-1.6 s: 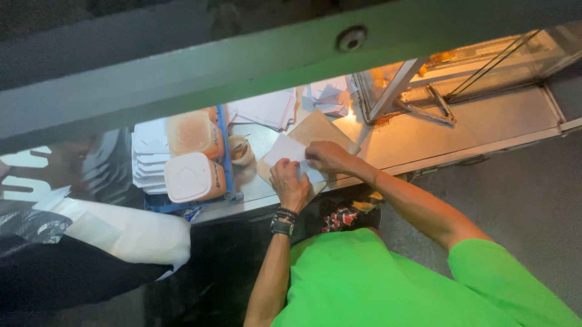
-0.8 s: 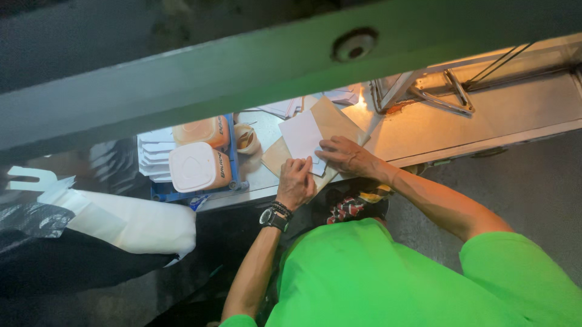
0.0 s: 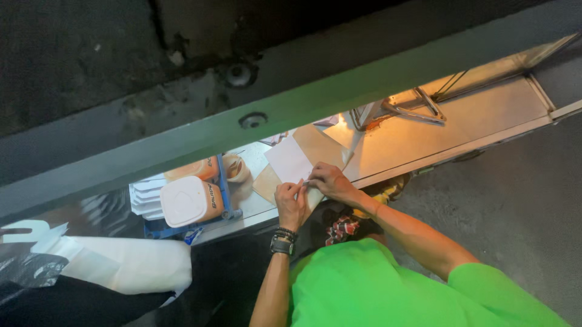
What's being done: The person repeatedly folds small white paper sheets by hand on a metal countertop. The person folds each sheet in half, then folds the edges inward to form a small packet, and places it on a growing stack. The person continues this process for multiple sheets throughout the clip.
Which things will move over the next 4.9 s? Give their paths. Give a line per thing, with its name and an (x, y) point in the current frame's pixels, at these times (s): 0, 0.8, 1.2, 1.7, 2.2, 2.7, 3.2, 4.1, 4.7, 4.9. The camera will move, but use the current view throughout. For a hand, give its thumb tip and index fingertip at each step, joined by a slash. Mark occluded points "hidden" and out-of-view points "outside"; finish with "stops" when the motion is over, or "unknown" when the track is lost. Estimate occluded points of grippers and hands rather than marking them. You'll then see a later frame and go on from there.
white paper sheet: hidden hidden hidden hidden hidden hidden (284, 171) (303, 174) stops
left hand: (304, 186)/(303, 180) (300, 186)/(303, 178) (301, 184)/(297, 180) (289, 159)/(279, 152) (269, 144)/(263, 143) (282, 147)/(279, 148) (314, 163)/(309, 164) (301, 177)/(297, 159) stops
right hand: (310, 182)/(311, 179) (315, 176)/(317, 169) (316, 169)/(318, 162) (341, 115)/(334, 117) (328, 162)/(324, 163) (325, 161)/(324, 162) (319, 158)/(312, 154) (318, 153)/(304, 151) (316, 160)/(305, 155) (314, 161)/(308, 156)

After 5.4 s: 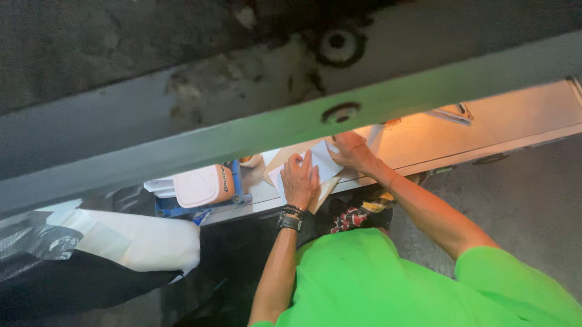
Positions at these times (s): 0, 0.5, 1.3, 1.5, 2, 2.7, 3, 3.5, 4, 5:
white paper sheet: (316, 164) (318, 163) (311, 163) (310, 165) (310, 166) (312, 168) (309, 172) (307, 172) (289, 161) (307, 145)
left hand: (316, 170)/(309, 151) (325, 181)/(309, 149) (310, 164)/(312, 150) (315, 166)/(314, 156) (314, 166)/(308, 165) (316, 168)/(303, 170) (316, 168)/(304, 169) (304, 169)/(305, 165) (314, 172)/(300, 159) (305, 180)/(309, 164)
right hand: (329, 150)/(328, 139) (333, 175)/(334, 177) (330, 163)/(329, 157) (331, 163)/(329, 158) (328, 162)/(329, 158) (336, 150)/(341, 147) (321, 173)/(312, 156) (318, 176)/(307, 154) (311, 165)/(302, 154) (327, 170)/(319, 162)

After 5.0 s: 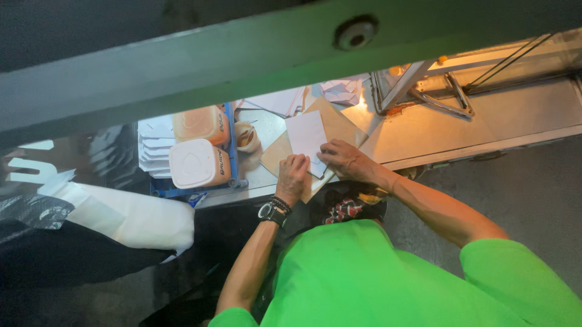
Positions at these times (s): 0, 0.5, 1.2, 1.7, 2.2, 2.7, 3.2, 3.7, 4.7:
white paper sheet: (307, 140) (308, 142) (309, 144) (302, 143) (339, 103) hidden hidden hidden hidden
left hand: (305, 174)/(309, 159) (314, 176)/(316, 161) (314, 167)/(303, 161) (310, 169)/(306, 166) (298, 141)/(286, 134) (286, 121)/(276, 116) (277, 134)/(269, 131) (274, 131)/(268, 130) (287, 122)/(285, 123)
right hand: (326, 165)/(319, 157) (334, 169)/(328, 158) (322, 166)/(335, 162) (328, 160)/(336, 148) (365, 96)/(354, 100) (337, 149)/(332, 150) (334, 153)/(331, 153) stops

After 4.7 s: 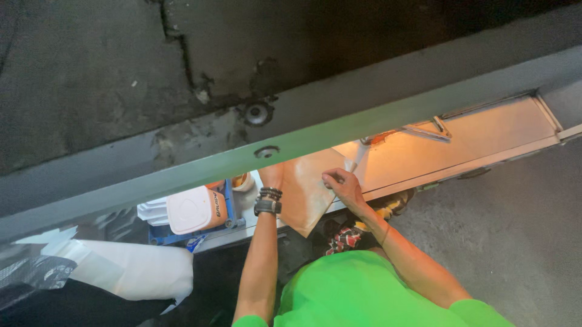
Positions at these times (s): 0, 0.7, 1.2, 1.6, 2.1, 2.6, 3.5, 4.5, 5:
white paper sheet: hidden (290, 194) (310, 194) (310, 196) (310, 200) (309, 190) (302, 196) (304, 191) (296, 192)
left hand: (279, 152)/(277, 153) (322, 187)/(320, 185) (309, 193)/(305, 178) (311, 193)/(306, 179) (308, 192)/(306, 187) (317, 204)/(304, 175) (307, 193)/(306, 184) (310, 191)/(298, 193) (306, 190)/(296, 189)
right hand: (325, 177)/(323, 175) (327, 182)/(321, 172) (327, 177)/(322, 168) (323, 178)/(319, 171) (325, 183)/(323, 176) (324, 201)/(325, 200) (321, 190)/(323, 183) (324, 181)/(331, 178) (310, 197)/(301, 178)

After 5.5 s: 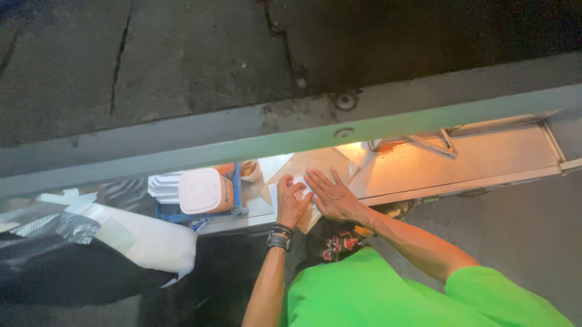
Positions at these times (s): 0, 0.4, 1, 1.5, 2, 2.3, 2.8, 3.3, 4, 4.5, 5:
white paper sheet: (298, 191) (296, 197) (313, 177) (311, 178) (313, 180) (308, 180) (307, 179) (310, 177) (315, 177) (332, 131) (338, 119)
white paper sheet: hidden (273, 123) (273, 123) (273, 123) (273, 123) (273, 123) (273, 123) (273, 123) (273, 123) (273, 123) (285, 138)
left hand: (308, 194)/(304, 188) (311, 191)/(300, 177) (300, 182)/(302, 179) (302, 193)/(304, 187) (307, 204)/(302, 184) (310, 203)/(306, 184) (310, 193)/(307, 182) (310, 187)/(308, 184) (305, 190)/(302, 183) (291, 170)/(283, 166) (281, 141)/(270, 133)
right hand: (315, 199)/(307, 176) (314, 185)/(304, 175) (318, 178)/(315, 174) (322, 190)/(315, 184) (324, 187)/(315, 178) (322, 179)/(316, 173) (324, 184)/(315, 173) (314, 185)/(319, 184) (323, 184)/(326, 177) (335, 133)/(330, 135) (343, 170)/(336, 171)

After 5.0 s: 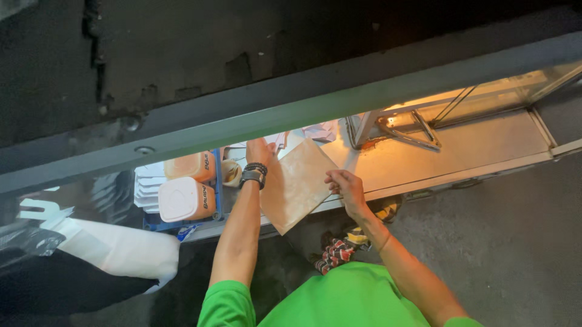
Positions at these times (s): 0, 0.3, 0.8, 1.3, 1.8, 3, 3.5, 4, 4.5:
white paper sheet: (298, 112) (298, 102) (298, 86) stops
white paper sheet: (272, 141) (275, 139) (289, 154) (277, 196) (291, 190) (290, 191) (293, 184) (289, 186) (288, 192)
left hand: (273, 144)/(262, 136) (264, 139)/(265, 140) (306, 167)/(302, 168) (311, 191)/(307, 191) (294, 192)/(287, 173) (296, 190)/(287, 173) (304, 199)/(285, 169) (301, 186)/(284, 168) (287, 185)/(288, 174)
right hand: (333, 172)/(327, 173) (329, 183)/(327, 182) (322, 178)/(321, 167) (309, 185)/(295, 166) (308, 170)/(295, 165) (302, 172)/(295, 162) (309, 191)/(311, 188) (303, 188)/(305, 182) (302, 179)/(302, 174)

